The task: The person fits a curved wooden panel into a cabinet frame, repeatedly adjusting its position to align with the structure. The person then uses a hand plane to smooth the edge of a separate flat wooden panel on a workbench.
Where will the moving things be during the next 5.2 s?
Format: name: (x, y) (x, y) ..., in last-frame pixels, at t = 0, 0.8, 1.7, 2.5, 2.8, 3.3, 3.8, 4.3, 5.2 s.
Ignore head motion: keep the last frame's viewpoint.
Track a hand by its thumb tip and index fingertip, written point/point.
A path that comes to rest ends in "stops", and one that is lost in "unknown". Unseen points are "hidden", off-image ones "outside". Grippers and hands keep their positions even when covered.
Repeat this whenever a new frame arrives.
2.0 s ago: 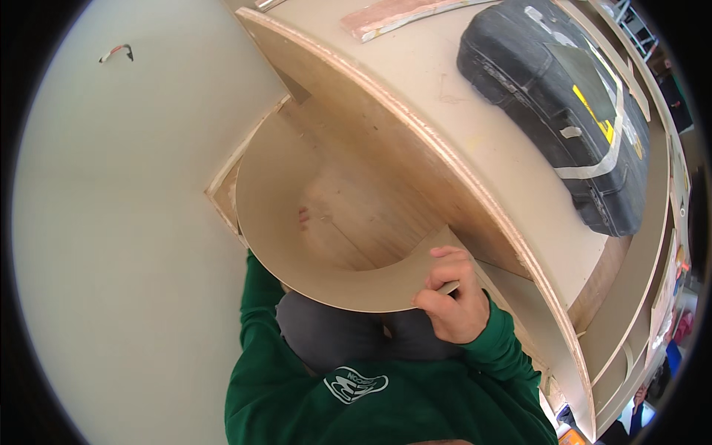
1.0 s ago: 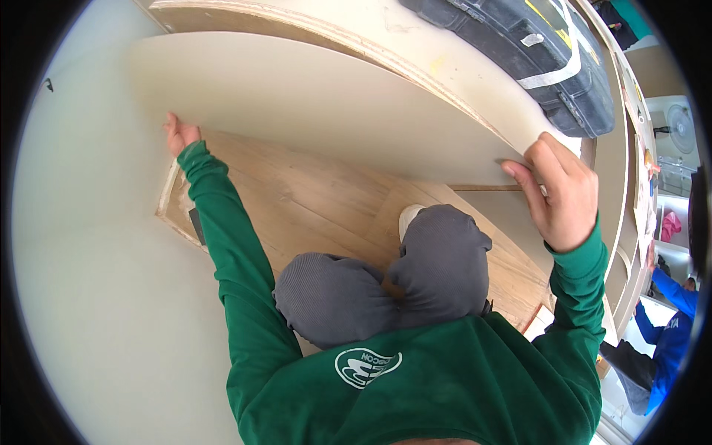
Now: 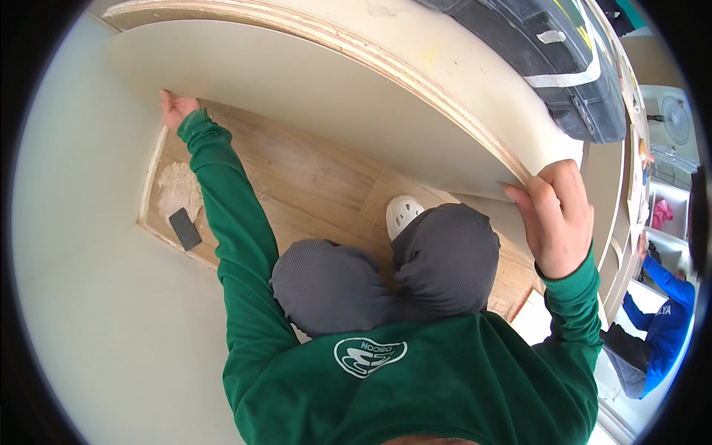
flexible beige laminate panel: (311, 95) (336, 90) (331, 105) (335, 94) (342, 90) (350, 96) (320, 70) (298, 52) (289, 61)
left hand: (159, 94)/(158, 83) (143, 81)/(153, 72) (151, 87)/(163, 76) (155, 83)/(164, 69) (155, 78)/(166, 67) (159, 75)/(173, 63) (159, 53)/(182, 51) (160, 35)/(164, 45) (133, 6)/(143, 35)
right hand: (511, 193)/(533, 192) (516, 189)/(500, 128) (501, 185)/(489, 137) (510, 179)/(495, 137) (502, 191)/(496, 137) (512, 192)/(508, 139) (513, 188)/(516, 139) (511, 190)/(514, 138) (510, 188)/(520, 132)

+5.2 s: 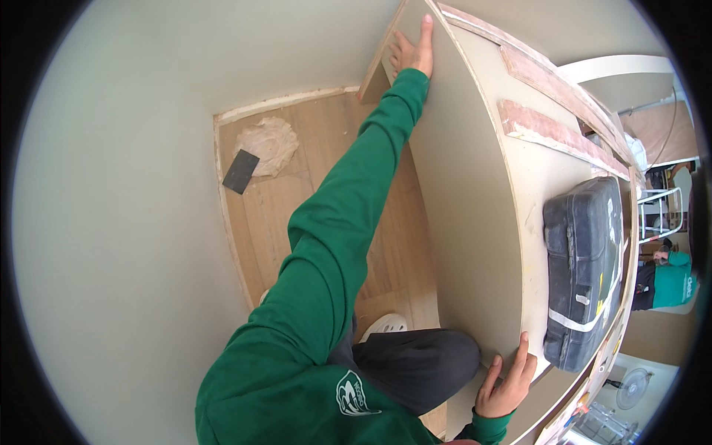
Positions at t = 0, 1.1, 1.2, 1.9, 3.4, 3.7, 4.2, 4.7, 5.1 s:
flexible beige laminate panel: (467, 195) (463, 164) (457, 161) (464, 183) (314, 247) (289, 226) (432, 229) (456, 222) (466, 217)
right hand: (495, 361)/(527, 334) (506, 295)/(530, 259) (506, 296)/(531, 260) (505, 290)/(526, 245) (437, 312)/(441, 306) (441, 352)/(442, 348) (479, 363)/(503, 320) (491, 365)/(520, 326) (512, 364)/(538, 325)

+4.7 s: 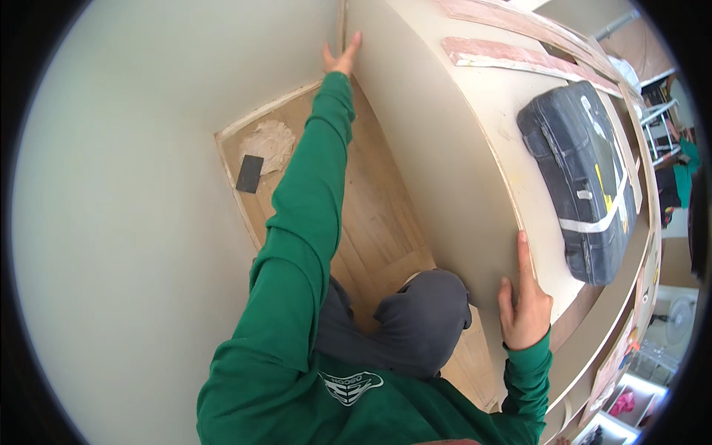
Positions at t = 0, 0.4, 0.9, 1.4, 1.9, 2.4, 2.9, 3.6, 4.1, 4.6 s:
flexible beige laminate panel: (439, 156) (448, 150) (451, 145) (466, 195) (485, 228) (487, 230) (486, 233) (483, 232) (485, 231) (484, 226)
left hand: (356, 32)/(340, 44) (360, 49)/(362, 56) (361, 45)/(366, 50) (353, 43)/(348, 55) (425, 141)/(403, 129) (421, 140)/(403, 125) (419, 143)/(398, 125) (417, 144)/(403, 136) (420, 145)/(408, 140) (417, 148)/(406, 142)
right hand: (512, 288)/(525, 235) (533, 281)/(542, 227) (529, 277)/(537, 221) (524, 277)/(541, 252) (524, 265)/(549, 248) (513, 282)/(545, 262) (513, 290)/(540, 248) (513, 285)/(538, 251) (532, 289)/(545, 287) (521, 287)/(539, 276)

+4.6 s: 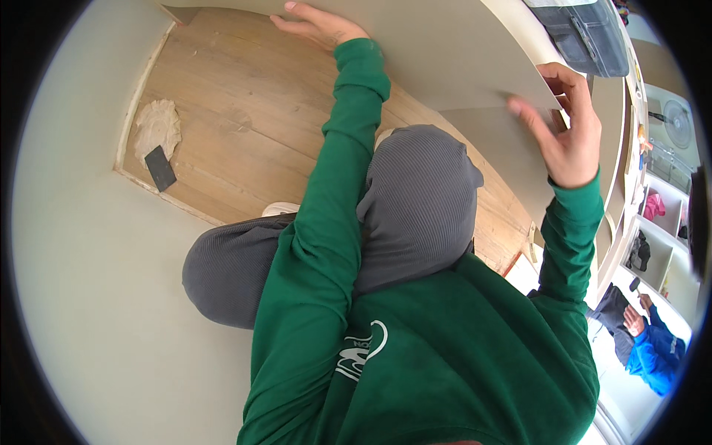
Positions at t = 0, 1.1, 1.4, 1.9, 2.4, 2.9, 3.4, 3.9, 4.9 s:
flexible beige laminate panel: (428, 39) outside outside outside outside outside outside outside outside
left hand: (286, 6)/(275, 12) (325, 20)/(344, 27) (357, 28)/(374, 39) (346, 12)/(362, 28) (349, 10)/(364, 27) (351, 11)/(368, 26) (350, 18)/(367, 29) (327, 24)/(344, 24) (190, 75)/(212, 63)

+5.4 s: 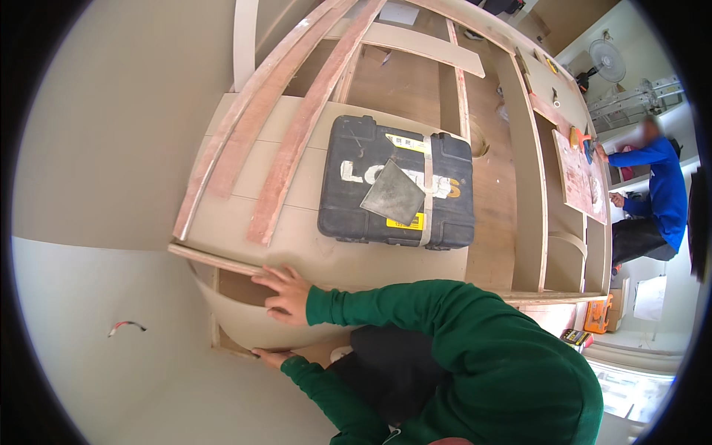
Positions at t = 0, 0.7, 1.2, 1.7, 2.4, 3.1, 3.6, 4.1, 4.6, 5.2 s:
flexible beige laminate panel: (261, 328) (301, 420) (371, 414) (396, 385) (643, 311) hidden (563, 158) (504, 145) stops
left hand: (251, 350)/(258, 337) outside/(272, 443) outside outside/(307, 444) unknown
right hand: (273, 315)/(276, 310) (378, 370)/(374, 367) (451, 356)/(447, 339) (502, 368)/(502, 364) (633, 296)/(609, 286) (667, 223)/(654, 209) (567, 197)/(552, 202) (521, 181)/(521, 187) (519, 180)/(526, 185) (527, 183)/(529, 190)

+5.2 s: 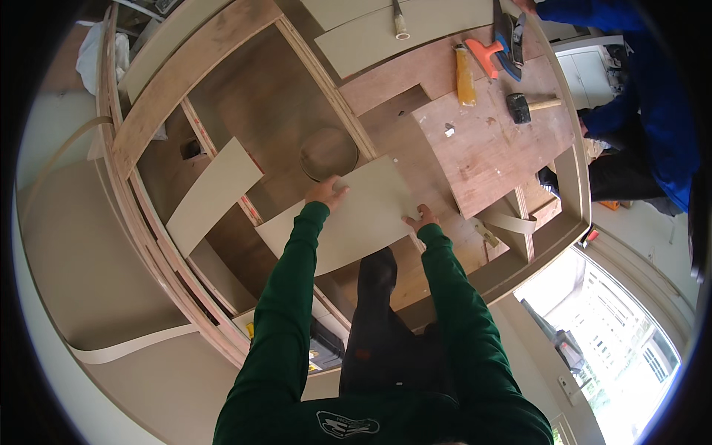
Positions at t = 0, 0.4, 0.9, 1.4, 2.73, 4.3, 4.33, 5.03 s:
flexible beige laminate panel: (345, 217) (310, 275) (323, 331) (375, 258) (425, 147) (428, 334) (415, 345) (358, 386)
metal hand plane: (516, 42) (516, 42) (516, 42) (516, 42) (498, 158) (512, 302) (512, 299) (475, 260)
left hand: (344, 185)/(334, 179) (255, 229)/(252, 234) (250, 274)/(235, 292) (360, 171)/(317, 196) (458, 116)/(430, 99) (427, 262)/(381, 279) (401, 282)/(361, 297) (314, 409)/(330, 402)
right hand: (403, 219)/(415, 209) (363, 290)/(365, 267) (373, 339)/(356, 304) (457, 139)/(456, 134) (483, 162)/(489, 160) (507, 323)/(489, 294) (507, 318)/(490, 289) (463, 259)/(451, 264)

